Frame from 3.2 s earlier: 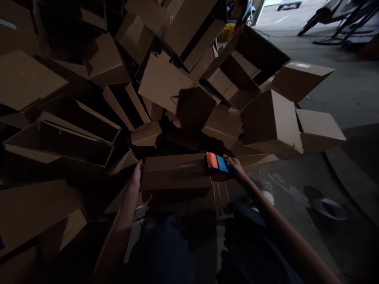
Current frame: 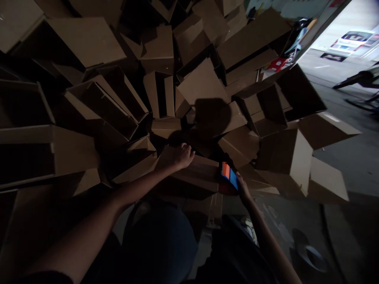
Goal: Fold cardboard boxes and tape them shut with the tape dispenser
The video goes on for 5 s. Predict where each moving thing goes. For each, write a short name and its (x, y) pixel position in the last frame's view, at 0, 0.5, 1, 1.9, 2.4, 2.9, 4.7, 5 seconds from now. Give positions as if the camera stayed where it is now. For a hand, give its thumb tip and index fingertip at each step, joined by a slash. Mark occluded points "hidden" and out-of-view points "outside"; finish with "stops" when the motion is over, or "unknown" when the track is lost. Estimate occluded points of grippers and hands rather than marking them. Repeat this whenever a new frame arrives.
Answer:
long brown cardboard box: (187, 170) (188, 168) (188, 168) (187, 168) (187, 168) (181, 168) (172, 165) (171, 164)
left hand: (193, 151)/(192, 152) (196, 150)/(197, 152) (202, 154)/(205, 156) (210, 157)/(208, 159) (213, 161)/(214, 162) (209, 161)/(209, 161) (200, 156)/(199, 158) (208, 159)/(201, 158)

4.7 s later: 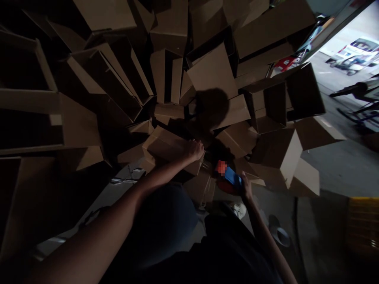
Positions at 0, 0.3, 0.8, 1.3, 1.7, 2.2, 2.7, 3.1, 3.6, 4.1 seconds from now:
blue and orange tape dispenser: hidden hidden (230, 183) (230, 182) (227, 182) (221, 179) (215, 176) (211, 172) (211, 175) (207, 174)
left hand: (202, 145)/(200, 147) (210, 148)/(203, 147) (210, 158)/(207, 154) (212, 157)/(209, 154) (210, 155)/(209, 155) stops

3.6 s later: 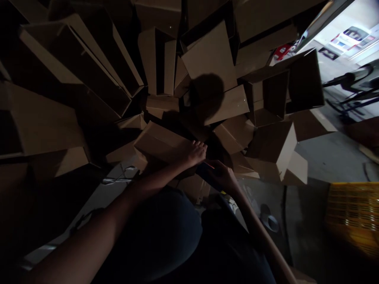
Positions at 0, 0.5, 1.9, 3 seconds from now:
blue and orange tape dispenser: (208, 174) (204, 172) (230, 163) (239, 163)
left hand: (205, 150)/(204, 150) (206, 149)/(205, 149) (201, 157)/(206, 151) (201, 141)/(205, 137)
right hand: (208, 170)/(205, 161) (203, 174)/(203, 168) (234, 174)/(234, 164) (202, 140)/(203, 135)

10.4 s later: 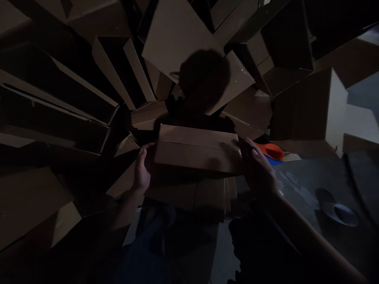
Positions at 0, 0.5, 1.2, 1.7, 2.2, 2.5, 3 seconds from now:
long brown cardboard box: (199, 150) (192, 158) stops
left hand: (145, 149)/(153, 146) (147, 153)/(149, 152) (169, 157)/(156, 136) (163, 156)/(156, 139) (161, 156)/(155, 139) stops
right hand: (250, 149)/(245, 140) (225, 154)/(225, 146) (216, 155)/(215, 150) stops

